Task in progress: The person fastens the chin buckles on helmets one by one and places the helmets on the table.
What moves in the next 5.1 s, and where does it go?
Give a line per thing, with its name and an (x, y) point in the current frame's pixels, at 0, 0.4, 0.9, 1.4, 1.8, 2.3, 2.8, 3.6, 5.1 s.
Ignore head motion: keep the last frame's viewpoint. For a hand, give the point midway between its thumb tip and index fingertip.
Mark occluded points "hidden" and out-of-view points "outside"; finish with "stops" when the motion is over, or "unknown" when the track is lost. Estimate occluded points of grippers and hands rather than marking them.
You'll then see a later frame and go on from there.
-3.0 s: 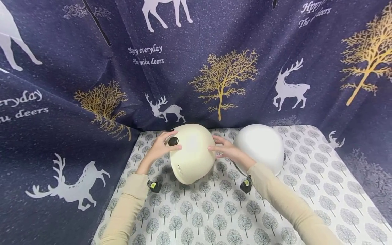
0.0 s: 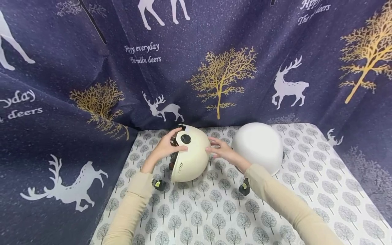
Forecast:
left hand: (184, 139) (184, 141) (187, 139) (191, 141) (192, 140) (190, 137) (195, 140) (199, 145) (182, 152)

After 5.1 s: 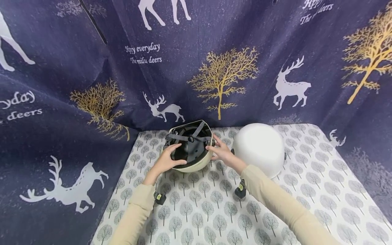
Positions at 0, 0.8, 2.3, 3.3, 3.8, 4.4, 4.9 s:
left hand: (183, 153) (174, 153) (174, 152) (161, 144) (161, 142) stops
right hand: (210, 141) (214, 143) (192, 133) (178, 133) (172, 132) (175, 135) (176, 138)

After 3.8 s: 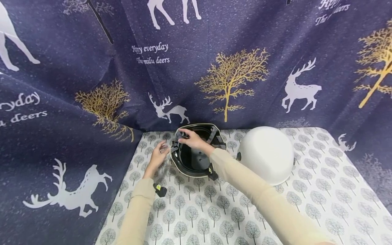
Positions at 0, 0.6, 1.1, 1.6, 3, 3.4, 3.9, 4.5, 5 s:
left hand: (166, 145) (167, 144) (168, 143) (168, 143) (176, 140) (181, 138) (183, 135) (189, 137) (189, 138)
right hand: (178, 134) (181, 137) (181, 140) (181, 142) (193, 140) (196, 138) (199, 137) (198, 136) (196, 133)

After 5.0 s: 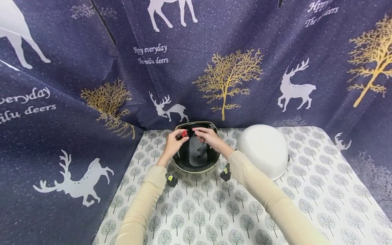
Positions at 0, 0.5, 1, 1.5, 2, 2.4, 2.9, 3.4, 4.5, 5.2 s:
left hand: (187, 134) (186, 134) (189, 136) (190, 137) (191, 134) (191, 136) (188, 141) (182, 146) (178, 158) (174, 151)
right hand: (193, 130) (195, 133) (194, 134) (194, 136) (192, 134) (192, 136) (196, 139) (202, 138) (217, 134) (218, 137)

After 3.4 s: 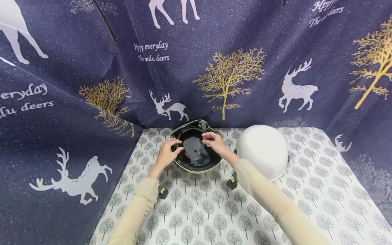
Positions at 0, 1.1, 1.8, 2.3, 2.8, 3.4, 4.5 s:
left hand: (182, 145) (177, 157) (174, 150) (170, 142) (174, 142) (178, 138) (185, 132)
right hand: (202, 138) (217, 134) (218, 137) (215, 145) (215, 146) (218, 150) (211, 154)

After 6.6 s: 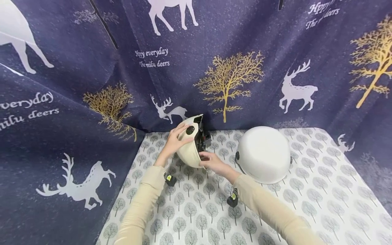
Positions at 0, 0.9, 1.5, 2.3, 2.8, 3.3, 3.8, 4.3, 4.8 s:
right hand: (196, 161) (203, 151) (207, 129) (205, 130) (203, 132) (201, 132) (207, 134) (212, 136) (210, 132)

